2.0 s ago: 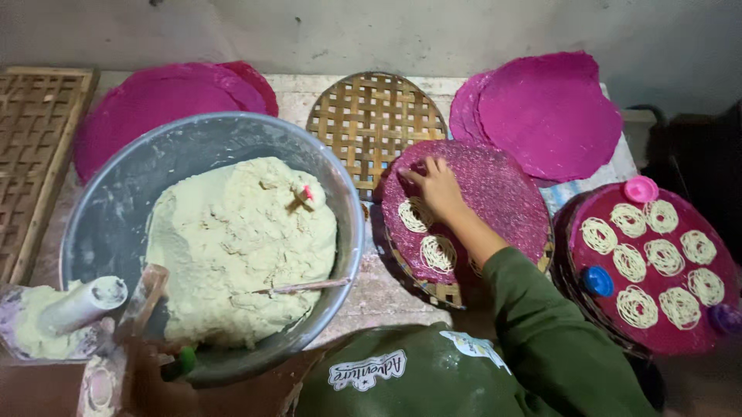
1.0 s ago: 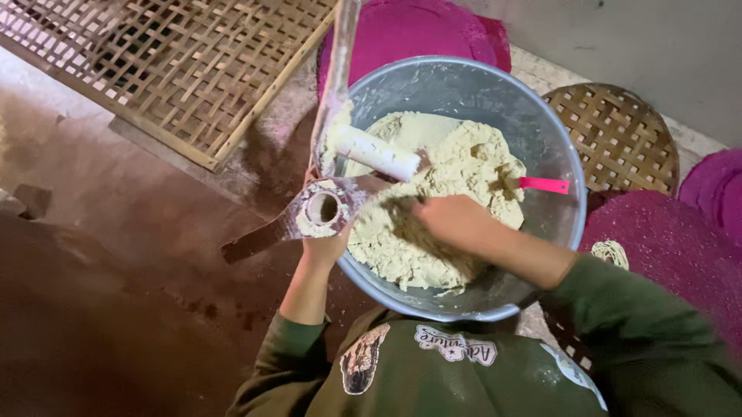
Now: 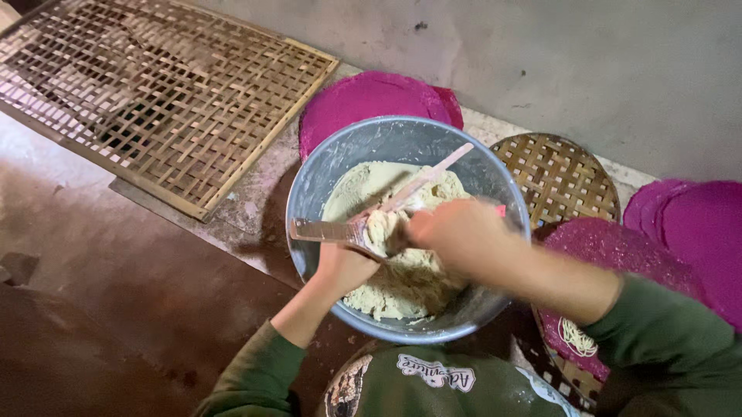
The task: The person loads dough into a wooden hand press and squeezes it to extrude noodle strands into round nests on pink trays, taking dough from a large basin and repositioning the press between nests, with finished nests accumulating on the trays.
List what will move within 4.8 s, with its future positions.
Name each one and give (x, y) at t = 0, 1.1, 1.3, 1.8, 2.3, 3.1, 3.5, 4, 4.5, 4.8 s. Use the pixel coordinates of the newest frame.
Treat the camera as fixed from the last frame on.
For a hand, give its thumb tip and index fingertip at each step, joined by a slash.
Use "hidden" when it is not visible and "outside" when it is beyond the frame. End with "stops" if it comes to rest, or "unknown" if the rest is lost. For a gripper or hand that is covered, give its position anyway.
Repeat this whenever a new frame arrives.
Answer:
wooden press barrel half with green nozzle: (365, 235) (329, 204) (343, 211) (378, 231) (348, 222) (364, 225) (332, 218) (342, 199) (319, 215) (318, 192)
wooden press plunger half with white piston: (400, 199) (342, 145) (344, 131) (406, 182) (384, 178) (408, 184) (358, 143) (343, 135) (362, 150) (325, 130)
long wooden dough spatula: hidden (392, 248) (411, 216) (421, 216) (420, 220) (473, 223) (382, 193) (393, 223) (440, 162) (410, 204)
left hand: (391, 243)/(387, 213) (350, 206)/(330, 169) (369, 217)/(314, 157) (391, 230)/(368, 180) (368, 235)/(359, 198) (384, 232)/(377, 191) (359, 208)/(345, 185) (350, 201)/(335, 165) (333, 247)/(342, 217) (339, 206)/(344, 196)
right hand: (443, 241)/(440, 238) (420, 266)/(400, 238) (428, 231)/(420, 210) (433, 228)/(428, 224) (468, 217)/(460, 210) (420, 236)/(403, 218) (409, 231)/(383, 198) (407, 242)/(395, 219) (460, 177)/(438, 155) (421, 216)/(409, 202)

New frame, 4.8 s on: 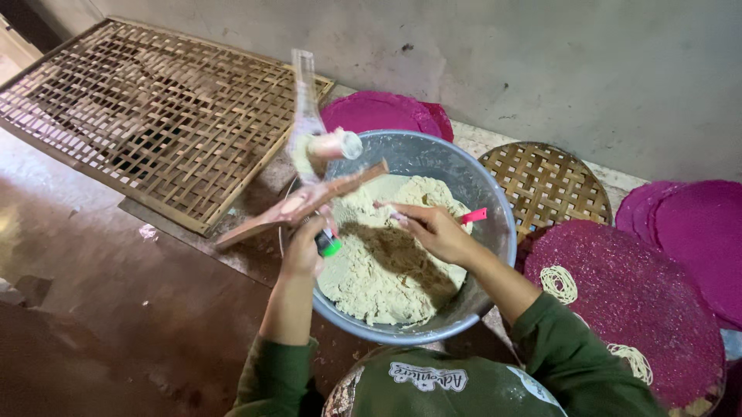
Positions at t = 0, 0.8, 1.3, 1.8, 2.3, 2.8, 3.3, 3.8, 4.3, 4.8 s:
wooden press barrel half with green nozzle: (304, 204) (506, 366) (654, 359) outside (730, 396) outside (606, 361) (604, 346) (608, 346) (621, 341)
wooden press plunger half with white piston: (308, 145) outside (738, 390) outside outside outside (648, 358) (644, 348) (650, 348) (673, 353)
long wooden dough spatula: (392, 212) (408, 289) stops
round pink mesh mat: (624, 313) (624, 313) (624, 313) (601, 336) (600, 349) (617, 348) stops
left hand: (324, 217)/(329, 208) (545, 387)/(553, 346) (632, 370)/(648, 322) (519, 299)/(518, 285) (535, 375)/(523, 346) (570, 288)/(626, 289) (558, 275)/(572, 268) (556, 261)/(572, 261) (583, 263)/(613, 276) (542, 339)/(550, 319)
right hand: (403, 223)/(392, 210) outside/(568, 407) outside outside outside outside (686, 402)/outside (681, 391)/outside (684, 391)/outside (710, 399)/(669, 413)

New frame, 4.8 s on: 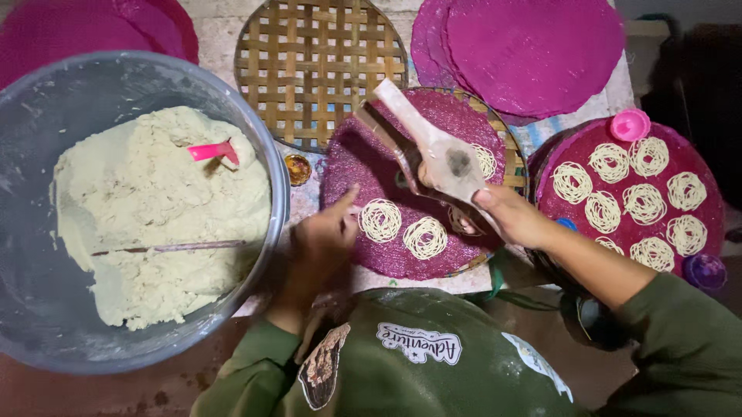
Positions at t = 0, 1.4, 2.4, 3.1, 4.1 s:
wooden press barrel half with green nozzle: (415, 174) (440, 166) (447, 146) (434, 128) (457, 103)
wooden press plunger half with white piston: (454, 163) (471, 150) (476, 126) (454, 114) (485, 91)
left hand: (349, 211)/(354, 185) (373, 83)/(393, 91) (361, 46)/(396, 61) (357, 41)/(381, 63) (409, 90)/(406, 62)
right hand: (481, 192)/(465, 215) (499, 174)/(504, 202) (505, 141)/(498, 185) (483, 128)/(476, 145) (511, 111)/(501, 141)

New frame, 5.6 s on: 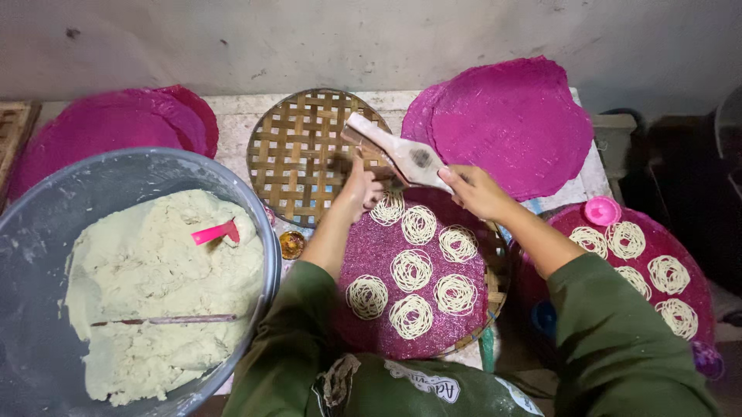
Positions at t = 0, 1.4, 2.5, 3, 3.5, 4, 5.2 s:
wooden press barrel half with green nozzle: (398, 170) (129, 396) outside outside outside (55, 315) (54, 312)
wooden press plunger half with white piston: (417, 160) outside outside outside outside (65, 247) (67, 236)
long wooden dough spatula: (165, 320) (165, 320) (90, 294) (52, 309) outside outside (3, 346)
left hand: (356, 144)/(390, 166) (162, 393)/(179, 376) (9, 358)/outside (22, 346)/outside (15, 337)/outside (68, 312)/(40, 275) (93, 299)/(34, 266)
right hand: (441, 170)/(448, 191) outside (133, 285)/(137, 280) (182, 312)/(186, 309) (94, 300)/(66, 298) (75, 310)/(62, 308) (100, 299)/(91, 290)

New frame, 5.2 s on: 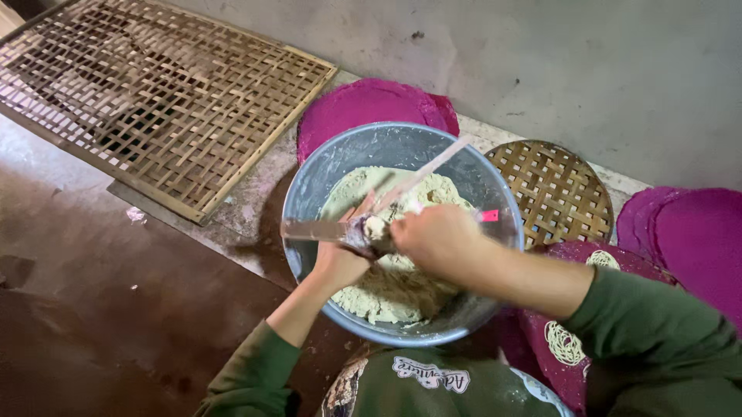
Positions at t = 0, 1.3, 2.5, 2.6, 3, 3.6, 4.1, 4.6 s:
wooden press barrel half with green nozzle: (365, 233) (322, 218) (389, 250) (353, 237) (350, 248) (381, 308) (544, 325) outside
wooden press plunger half with white piston: (406, 188) (339, 163) (441, 198) (464, 195) (453, 201) (426, 307) (607, 399) outside
long wooden dough spatula: (388, 244) (380, 200) (418, 292) stops
round pink mesh mat: (609, 322) (609, 322) (609, 322) (609, 322) (609, 322) (609, 322) (609, 322) (585, 354)
left hand: (384, 238)/(381, 197) (349, 219)/(317, 171) (394, 276)/(408, 256) (370, 267)/(375, 253) (360, 254)/(353, 232) (399, 318)/(406, 295) (532, 343)/(514, 288) (526, 296)/(529, 283)
right hand: (420, 243)/(412, 233) (440, 227)/(420, 200) (459, 185)/(446, 132) (462, 176)/(470, 123) (435, 206)/(442, 154) (421, 332)/(415, 282) outside/(584, 395) outside

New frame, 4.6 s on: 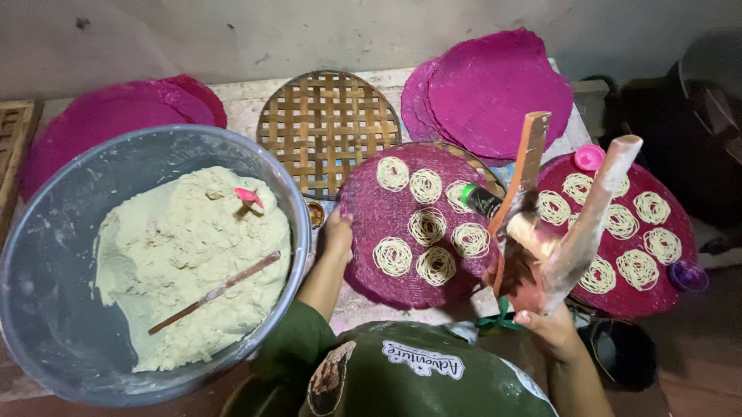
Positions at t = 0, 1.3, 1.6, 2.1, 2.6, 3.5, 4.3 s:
wooden press barrel half with green nozzle: (508, 220) (403, 230) (410, 223) (411, 217) (408, 217) (420, 274) (421, 262)
wooden press plunger half with white piston: (572, 255) (430, 213) (438, 207) (436, 198) (435, 206) (446, 249) (443, 241)
left hand: (353, 210)/(354, 197) (341, 175)/(351, 168) (347, 170)/(359, 167) (348, 157)/(360, 152) (377, 215)/(380, 216) (332, 207)/(357, 208) (334, 209)/(356, 210)
right hand: (519, 318)/(516, 251) (462, 230)/(459, 265) (468, 221)/(473, 261) (465, 214)/(474, 250) (464, 216)/(456, 239) (478, 257)/(482, 294) (471, 251)/(478, 272)

